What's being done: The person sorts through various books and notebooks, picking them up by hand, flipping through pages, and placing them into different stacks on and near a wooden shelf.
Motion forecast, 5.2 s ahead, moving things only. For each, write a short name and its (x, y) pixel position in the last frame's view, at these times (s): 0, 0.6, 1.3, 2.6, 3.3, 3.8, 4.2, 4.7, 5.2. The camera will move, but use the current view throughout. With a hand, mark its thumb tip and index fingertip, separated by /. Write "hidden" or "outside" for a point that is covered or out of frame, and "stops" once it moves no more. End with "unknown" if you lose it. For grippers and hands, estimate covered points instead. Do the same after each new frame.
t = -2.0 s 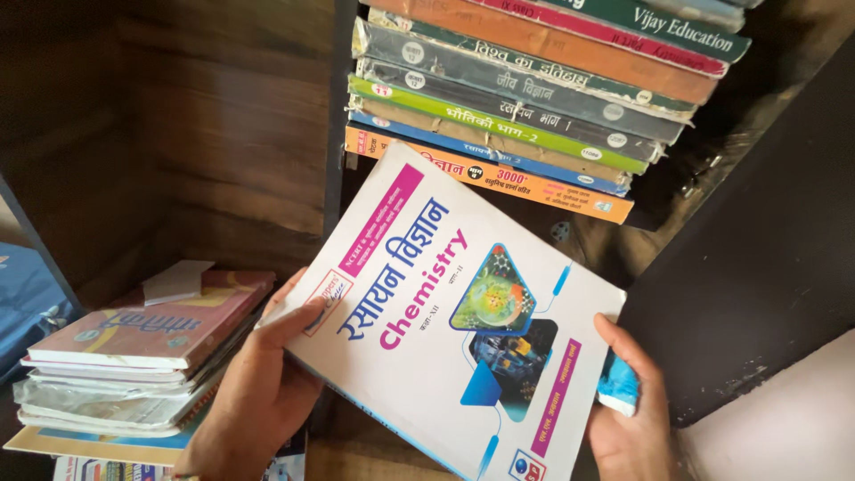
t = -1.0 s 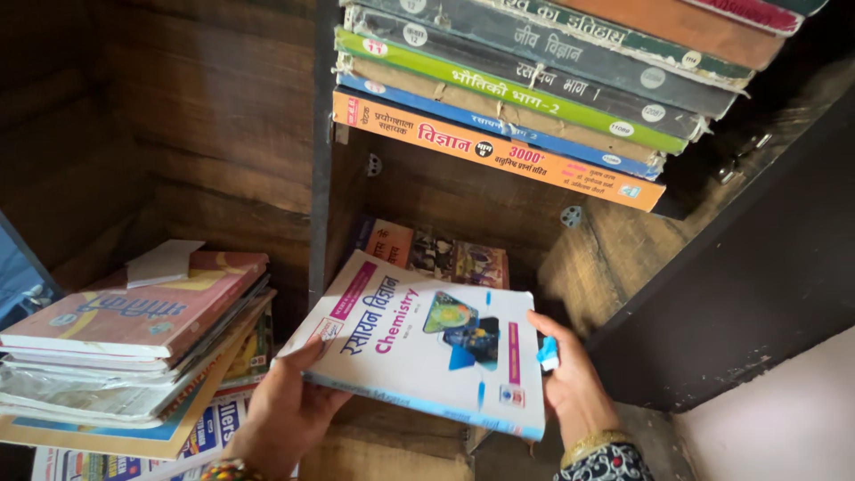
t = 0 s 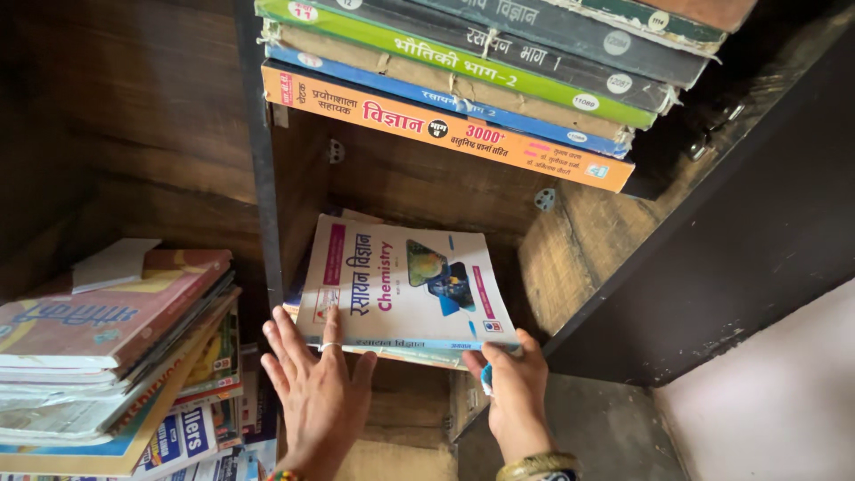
blue and white cloth: (488, 379) (472, 362) (483, 361) (192, 384) outside outside outside (52, 363) (43, 361)
left hand: (371, 350)/(327, 299) (343, 331)/(308, 291) (361, 291)/(302, 286) (160, 320)/(185, 320) outside outside outside outside outside
right hand: (485, 345)/(508, 326) (455, 338)/(481, 324) (458, 337)/(476, 324) (163, 354)/(178, 306) outside outside (4, 367)/outside (86, 366)/(66, 358) (86, 380)/(48, 348)

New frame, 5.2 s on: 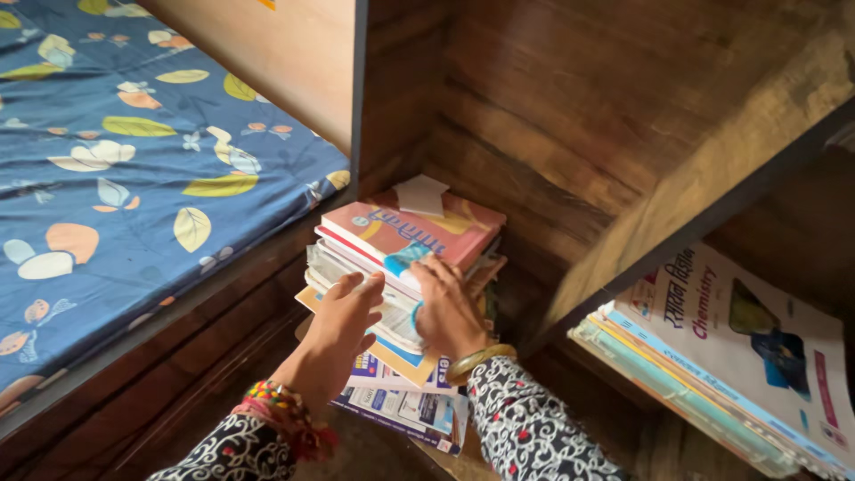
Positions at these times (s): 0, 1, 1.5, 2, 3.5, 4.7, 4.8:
blue and white cloth: (412, 267) (426, 278) (432, 270) (413, 282) outside hidden hidden
pink physics textbook: (414, 230) (406, 233) (402, 234) (379, 243) (463, 216) (480, 155) (479, 128)
left hand: (377, 278)/(363, 279) (379, 283)/(367, 281) (393, 267)/(379, 266) (377, 245)/(392, 261) (394, 207)/(416, 124) unknown
right hand: (432, 298)/(416, 258) (415, 271)/(426, 253) (434, 250)/(437, 237) (411, 265)/(412, 254) outside unknown

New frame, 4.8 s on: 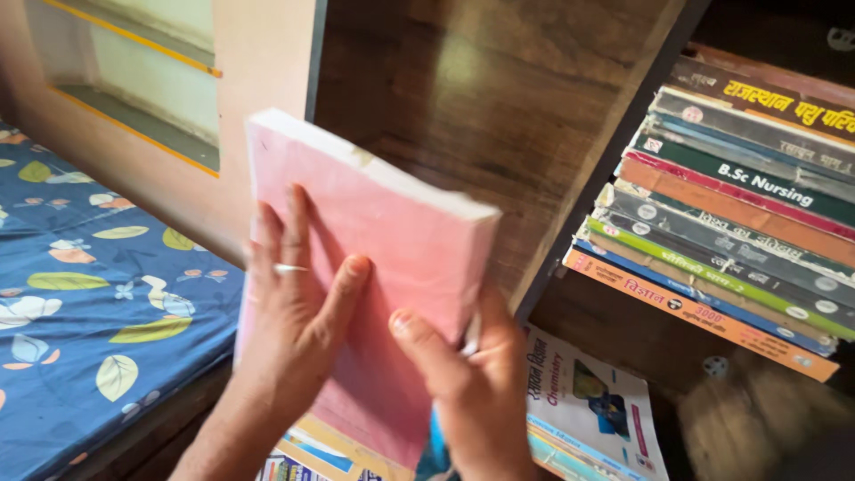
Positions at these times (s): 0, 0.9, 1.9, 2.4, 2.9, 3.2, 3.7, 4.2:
blue and white cloth: (438, 441) (409, 257) (409, 255) hidden hidden hidden hidden outside
pink physics textbook: (363, 287) (390, 325) (375, 265) (412, 337) (436, 363) (506, 405) outside outside
left hand: (367, 270)/(289, 193) (354, 266)/(352, 238) (372, 221)/(355, 187) (457, 242)/(422, 233) (439, 286)/(397, 207) (464, 310)/(428, 289) (521, 370)/(496, 357) (522, 387)/(498, 378)
right hand: (402, 321)/(415, 265) (399, 304)/(432, 249) (319, 351)/(415, 242) (395, 331)/(448, 232) (550, 403)/(533, 298) (660, 466)/(613, 356) outside/(760, 454) outside

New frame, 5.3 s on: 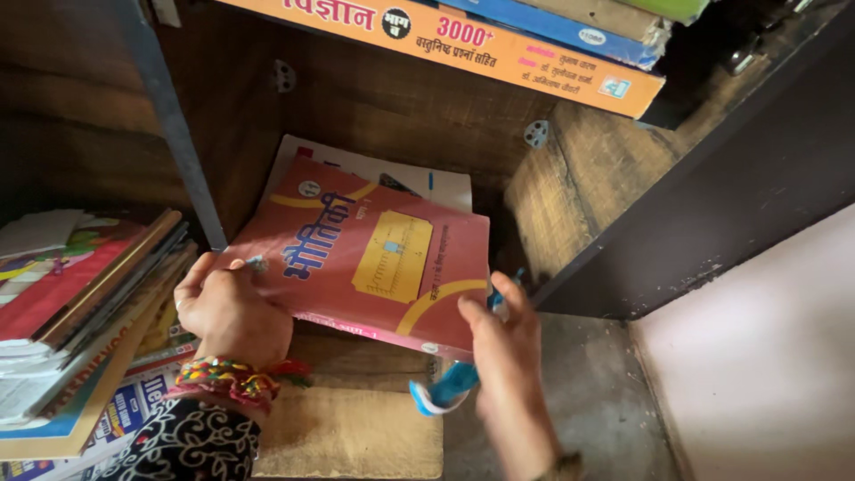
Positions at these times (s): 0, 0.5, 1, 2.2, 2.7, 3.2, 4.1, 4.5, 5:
blue and white cloth: (457, 374) (463, 269) (448, 225) (260, 301) (66, 361) (7, 378) (51, 387) (36, 300) (9, 348)
pink physics textbook: (367, 257) (362, 213) (353, 216) (385, 212) stops
newspaper-covered notebook: (47, 398) (47, 398) (47, 398) (47, 398) (47, 398) (47, 398) outside outside (36, 307)
left hand: (235, 273)/(198, 263) (248, 245)/(202, 243) (243, 243)/(190, 258) (242, 263)/(251, 250) (17, 270)/(67, 268) outside outside outside outside
right hand: (468, 301)/(491, 276) (462, 235)/(476, 215) (428, 251)/(432, 231) (251, 257)/(251, 210) (44, 325)/(60, 246) (5, 326)/(17, 297) (70, 336)/(68, 330) (19, 272)/outside (13, 275)/outside

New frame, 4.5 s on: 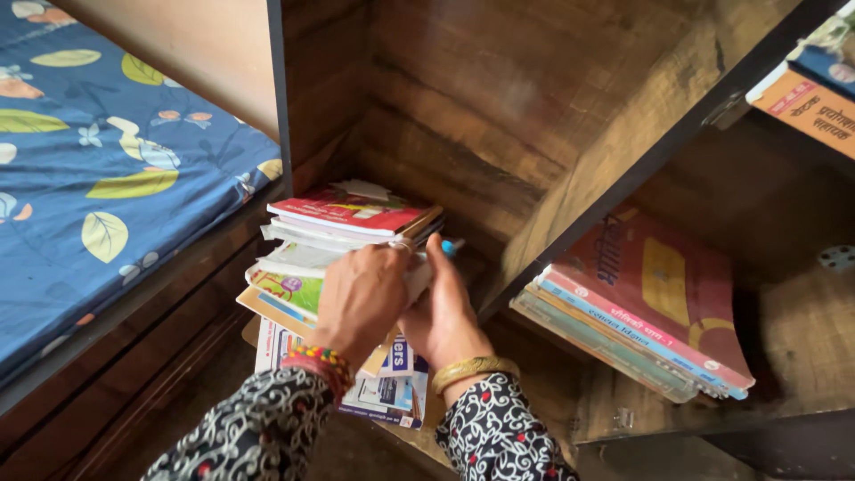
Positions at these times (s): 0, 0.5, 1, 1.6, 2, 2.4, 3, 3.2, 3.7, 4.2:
blue and white cloth: (434, 261) (457, 298) (667, 413) (781, 431) hidden hidden hidden hidden hidden hidden
newspaper-covered notebook: (341, 265) (413, 261) (499, 220) (467, 223) (482, 152) (493, 30) outside outside outside outside
left hand: (402, 269)/(412, 261) (468, 235)/(449, 247) (416, 263)/(453, 201) (457, 109)/outside unknown
right hand: (435, 236)/(403, 244) (483, 248)/(464, 243) (721, 289)/(658, 228) (838, 306)/(760, 294) unknown

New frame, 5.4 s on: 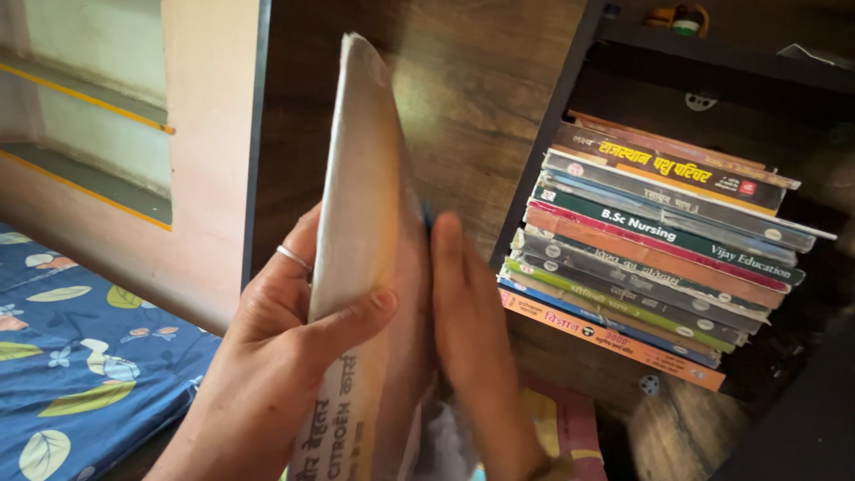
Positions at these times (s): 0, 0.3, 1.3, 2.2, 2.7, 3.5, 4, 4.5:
blue and white cloth: (427, 220) (419, 456) hidden outside outside outside (608, 479) (578, 424)
newspaper-covered notebook: (371, 274) (396, 274) (634, 400) outside outside (519, 445) (512, 434) (512, 418)
left hand: (388, 295)/(380, 196) (427, 308)/(408, 214) (516, 391)/(490, 357) (491, 406)/(461, 333) (530, 418)/(510, 394) (492, 427)/(475, 378) outside/(522, 439) (540, 478)/(529, 426)
right hand: (453, 223)/(428, 227) (455, 300)/(411, 290) (781, 425)/(676, 352) outside/(782, 452) outside outside/(621, 458) (605, 461)/(612, 439) (577, 426)/(603, 401)

